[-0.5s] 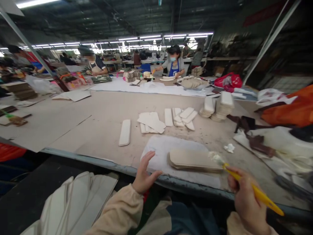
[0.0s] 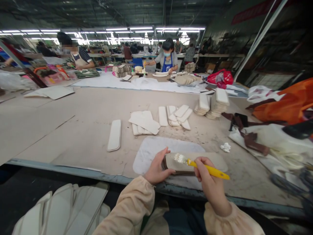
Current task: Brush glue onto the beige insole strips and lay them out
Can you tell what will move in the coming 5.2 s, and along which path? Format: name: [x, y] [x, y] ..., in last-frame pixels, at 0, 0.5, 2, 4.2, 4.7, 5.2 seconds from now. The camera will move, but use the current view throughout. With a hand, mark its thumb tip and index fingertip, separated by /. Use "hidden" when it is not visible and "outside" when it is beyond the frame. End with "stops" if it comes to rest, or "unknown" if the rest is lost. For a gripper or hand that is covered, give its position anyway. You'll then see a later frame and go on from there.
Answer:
yellow-handled glue brush: [202, 167] [200, 165] [245, 169] hidden hidden [235, 174]
left hand: [175, 172]/[169, 148] [175, 173]/[170, 149] [175, 173]/[172, 151] [159, 142]/[156, 135] [155, 132]/[153, 130] [150, 130]/[149, 132]
right hand: [198, 160]/[195, 164] [196, 158]/[195, 164] [237, 161]/[237, 166] unknown

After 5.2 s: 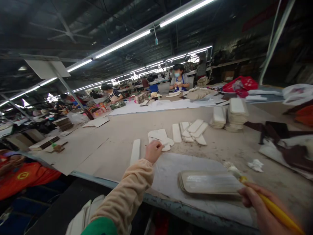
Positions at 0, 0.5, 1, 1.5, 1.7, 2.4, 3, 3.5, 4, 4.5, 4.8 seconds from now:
yellow-handled glue brush: [259, 196] [256, 198] [261, 187] [278, 171] [266, 173] [248, 173] [247, 175] [249, 175] [217, 185] [257, 182] [251, 184]
white insole strip: [162, 140] [168, 159] [159, 133] [230, 174] [222, 172] [214, 178] [211, 178] [213, 179] [215, 179] [218, 178] [221, 166]
beige insole strip: [213, 182] [213, 182] [213, 182] [213, 182] [213, 182] [213, 182] [213, 182] hidden hidden hidden [218, 168]
left hand: [162, 147]/[162, 148] [171, 162]/[171, 165] [153, 144]/[151, 141] [198, 179]/[194, 176] [192, 172]/[188, 176] [184, 182]/[179, 169] [185, 182]/[181, 171] [185, 181]/[183, 172] [186, 179]/[183, 172] [187, 176]/[184, 174] [197, 155]/[190, 152]
right hand: [247, 191]/[245, 185] [243, 190]/[241, 186] [249, 181]/[245, 175] [256, 166]/[277, 168] [245, 165]/[259, 169] [233, 171]/[240, 170] [234, 173]/[238, 171] [239, 176]/[239, 173] [210, 188]/[213, 185] [241, 181]/[246, 179] [233, 181]/[243, 182]

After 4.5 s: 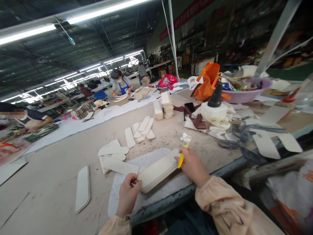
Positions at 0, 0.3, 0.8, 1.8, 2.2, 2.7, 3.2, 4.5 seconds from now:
yellow-handled glue brush: [183, 153] [177, 159] [183, 163] [179, 163] [181, 162] [176, 168] [177, 168] [175, 171]
white insole strip: [159, 168] [151, 160] [158, 165] [160, 170] [155, 165] [147, 165] [147, 164] [151, 162]
beige insole strip: hidden [151, 163] [157, 168] [158, 173] [154, 168] [146, 168] [146, 167] [150, 164]
left hand: [140, 180]/[138, 180] [133, 160]/[129, 160] [136, 144]/[133, 141] [143, 153]/[140, 150] [137, 151]/[133, 144] [127, 150]/[124, 146] [128, 150]/[124, 144] [138, 163]/[138, 158]
right hand: [176, 158]/[178, 154] [168, 164]/[172, 161] [171, 165]/[179, 164] [168, 167]/[175, 164] [171, 167]/[177, 163] [166, 176]/[172, 171] [167, 174]/[173, 170] [165, 178]/[172, 172]

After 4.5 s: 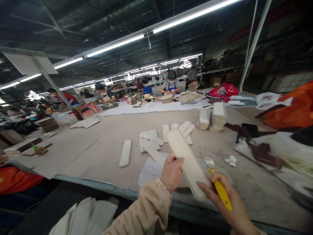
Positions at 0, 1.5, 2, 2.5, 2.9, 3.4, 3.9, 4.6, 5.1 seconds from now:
yellow-handled glue brush: [218, 185] hidden [247, 183] [230, 185] [203, 181] [203, 175] [231, 177] [231, 178] [207, 184]
white insole strip: [188, 163] [186, 129] [191, 132] stops
beige insole strip: [188, 164] [186, 130] [191, 133] stops
left hand: [185, 156]/[183, 153] [187, 120]/[187, 120] [187, 134]/[187, 131] [181, 191]/[177, 165] [180, 188]/[174, 162] stops

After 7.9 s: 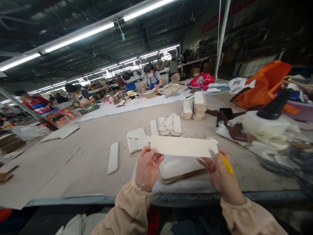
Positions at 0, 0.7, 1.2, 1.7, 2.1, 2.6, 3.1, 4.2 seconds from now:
yellow-handled glue brush: [223, 159] [210, 148] [204, 147] [203, 148] [203, 151] [180, 171] [207, 155] [215, 163]
white insole strip: [183, 147] [184, 164] [182, 163] [183, 163] [181, 165] [184, 163] [182, 160] [177, 157]
beige insole strip: [182, 167] [182, 167] [182, 167] [182, 167] [182, 166] [183, 164] [184, 162] [180, 159]
left hand: [156, 151]/[152, 150] [163, 167]/[161, 173] [163, 168]/[160, 173] [164, 167]/[161, 172] [163, 168]/[160, 168] [164, 167]/[161, 165] [163, 161]/[161, 161] [153, 139]/[149, 138]
right hand: [215, 154]/[216, 151] [198, 149]/[204, 145] [195, 148]/[198, 145] [195, 151]/[197, 147] [197, 154]/[196, 149] [175, 180]/[176, 174] [199, 159]/[200, 153] [201, 163]/[208, 161]

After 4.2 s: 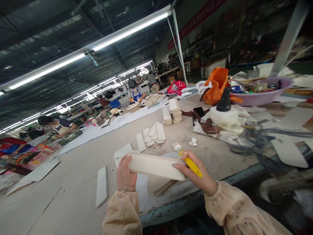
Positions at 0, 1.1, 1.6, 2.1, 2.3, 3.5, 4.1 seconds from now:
white insole strip: [156, 166] [153, 164] [159, 167] [157, 167] [158, 168] [160, 171] [158, 169]
left hand: [133, 155]/[129, 155] [129, 163]/[127, 161] [133, 165]/[131, 162] [133, 165]/[131, 163] [133, 167]/[131, 163] [148, 172]/[144, 167] [152, 168]/[150, 165]

